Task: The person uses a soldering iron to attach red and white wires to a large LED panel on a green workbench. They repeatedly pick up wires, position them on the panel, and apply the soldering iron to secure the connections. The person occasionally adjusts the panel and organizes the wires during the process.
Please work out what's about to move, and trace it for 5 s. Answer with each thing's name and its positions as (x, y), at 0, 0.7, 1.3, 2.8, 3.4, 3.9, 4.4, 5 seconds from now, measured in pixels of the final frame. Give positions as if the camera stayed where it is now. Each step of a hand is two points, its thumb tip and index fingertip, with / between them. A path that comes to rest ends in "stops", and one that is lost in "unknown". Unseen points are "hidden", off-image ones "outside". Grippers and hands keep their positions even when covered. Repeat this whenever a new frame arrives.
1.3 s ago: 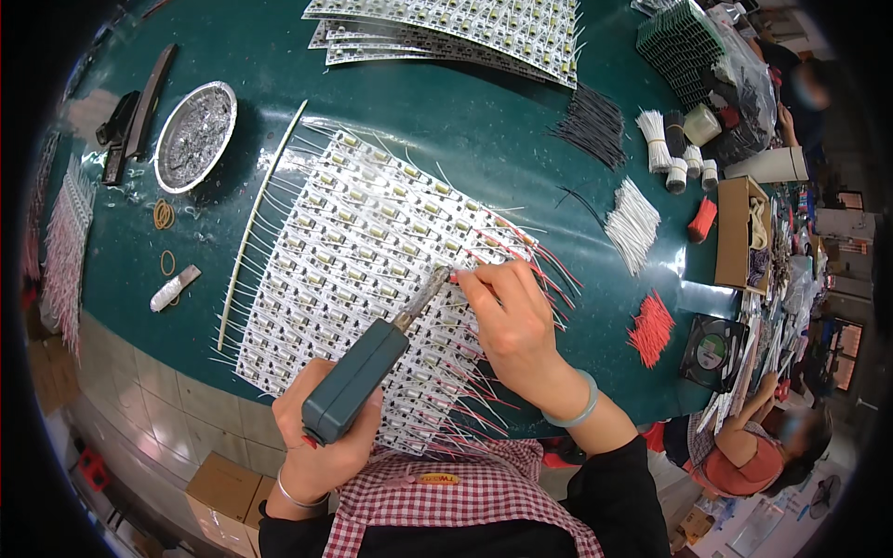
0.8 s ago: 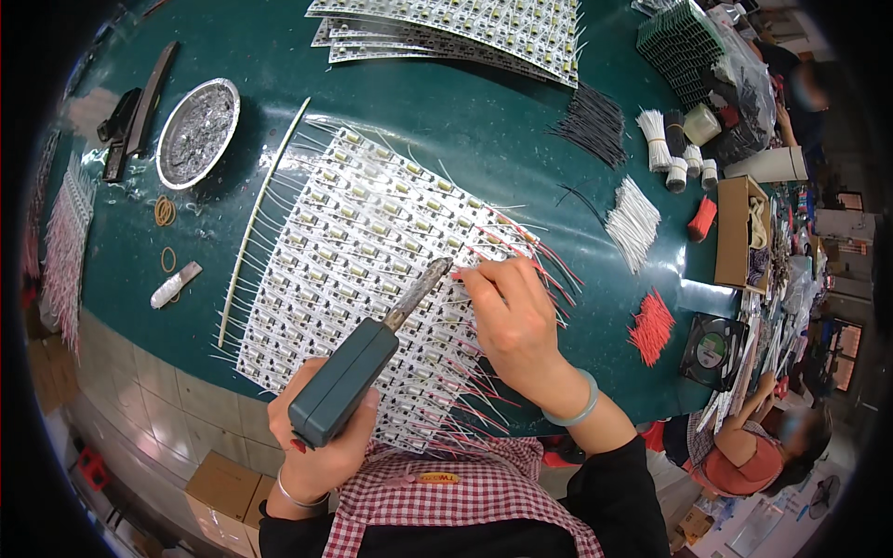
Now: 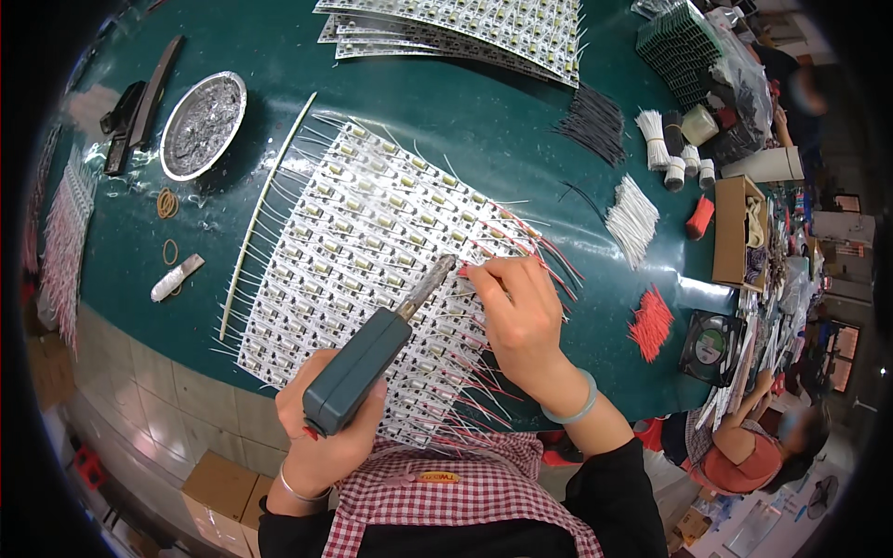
dark green soldering gun: (366, 359) (360, 355) (234, 334) (364, 375) (343, 379) (343, 387) (348, 395) (356, 393)
short red wire: (470, 264) (469, 262) (476, 264) (459, 282) (461, 281) (487, 277) stops
left hand: (376, 384)/(365, 367) (363, 381)/(347, 361) (270, 369)/(235, 327) (370, 398)/(361, 392) (358, 405)/(349, 388) (357, 411)/(348, 391) (358, 414)/(347, 400) (360, 413)/(351, 405)
right hand: (482, 294)/(478, 269) (481, 293)/(474, 265) (485, 298)/(478, 271) (474, 310)/(464, 286) (473, 310)/(465, 286) (471, 324)/(465, 299) (466, 325)/(457, 304) (466, 330)/(454, 303)

